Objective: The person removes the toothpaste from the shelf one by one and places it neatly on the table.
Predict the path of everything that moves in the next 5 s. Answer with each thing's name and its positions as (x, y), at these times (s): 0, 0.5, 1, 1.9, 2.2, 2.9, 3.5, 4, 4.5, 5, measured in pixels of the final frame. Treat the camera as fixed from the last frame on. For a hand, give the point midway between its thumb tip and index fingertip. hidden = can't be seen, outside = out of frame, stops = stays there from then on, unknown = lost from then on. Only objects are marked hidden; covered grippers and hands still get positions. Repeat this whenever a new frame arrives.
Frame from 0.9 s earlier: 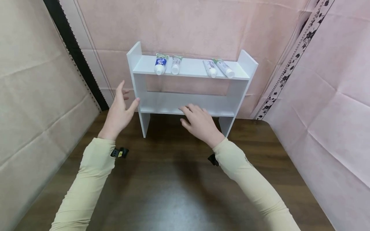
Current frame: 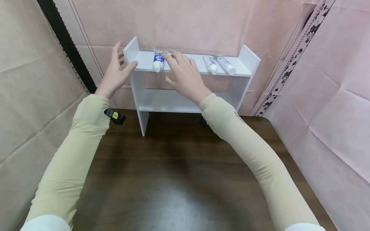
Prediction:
blue and green Crest toothpaste tube: (158, 60) (158, 60) (156, 61) (148, 66) (148, 69) (152, 77) (158, 92) (162, 110) (165, 135) (165, 153)
right hand: (163, 66) (153, 69) (147, 66) (145, 71) (146, 73) (152, 83) (160, 95) (163, 110) (165, 136) (167, 156)

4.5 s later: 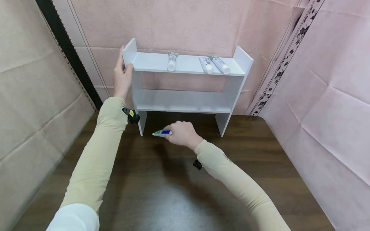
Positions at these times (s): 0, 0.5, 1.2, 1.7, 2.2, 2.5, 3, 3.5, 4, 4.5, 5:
blue and green Crest toothpaste tube: (164, 133) (164, 150) (161, 152) (162, 155) (162, 158) (162, 158) (162, 159) (161, 159) (160, 161) stops
right hand: (163, 134) (166, 153) (159, 166) (155, 165) (155, 168) (155, 168) (154, 168) (154, 167) (155, 166) (166, 150) (174, 113)

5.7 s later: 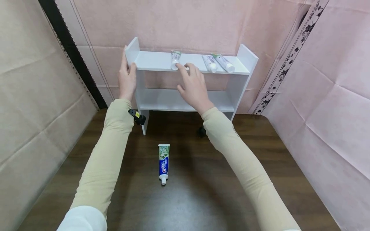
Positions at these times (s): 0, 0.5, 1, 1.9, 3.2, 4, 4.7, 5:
slim white toothpaste tube with green and orange end: (175, 60) (175, 59) (172, 60) (173, 63) (177, 70) (178, 79) (179, 87) (180, 89)
right hand: (177, 74) (172, 67) (173, 61) (173, 65) (175, 82) (178, 88) (181, 96) (182, 98)

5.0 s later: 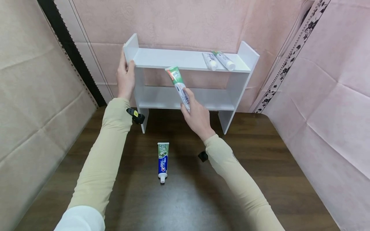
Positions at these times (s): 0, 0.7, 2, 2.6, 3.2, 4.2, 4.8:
slim white toothpaste tube with green and orange end: (180, 87) (185, 99) (188, 131) (188, 145) (186, 152) (184, 155) (184, 155)
right hand: (182, 96) (187, 106) (189, 135) (189, 148) (185, 156) (183, 161) (183, 160)

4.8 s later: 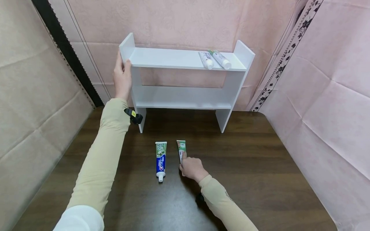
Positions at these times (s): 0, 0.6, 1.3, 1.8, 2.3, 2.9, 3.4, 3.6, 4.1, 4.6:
right hand: (181, 159) (183, 155) (194, 119) (205, 76) (205, 59) (204, 63) (204, 62) (204, 63) (205, 66) (206, 69)

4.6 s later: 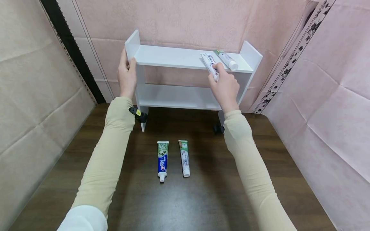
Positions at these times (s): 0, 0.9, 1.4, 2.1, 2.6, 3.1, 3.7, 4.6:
white toothpaste tube with blue lettering: (210, 66) (211, 70) (212, 71) (213, 76) (213, 78) (213, 83) (209, 103) (207, 114)
right hand: (212, 70) (213, 75) (213, 77) (213, 81) (213, 86) (213, 91) (209, 105) (208, 116)

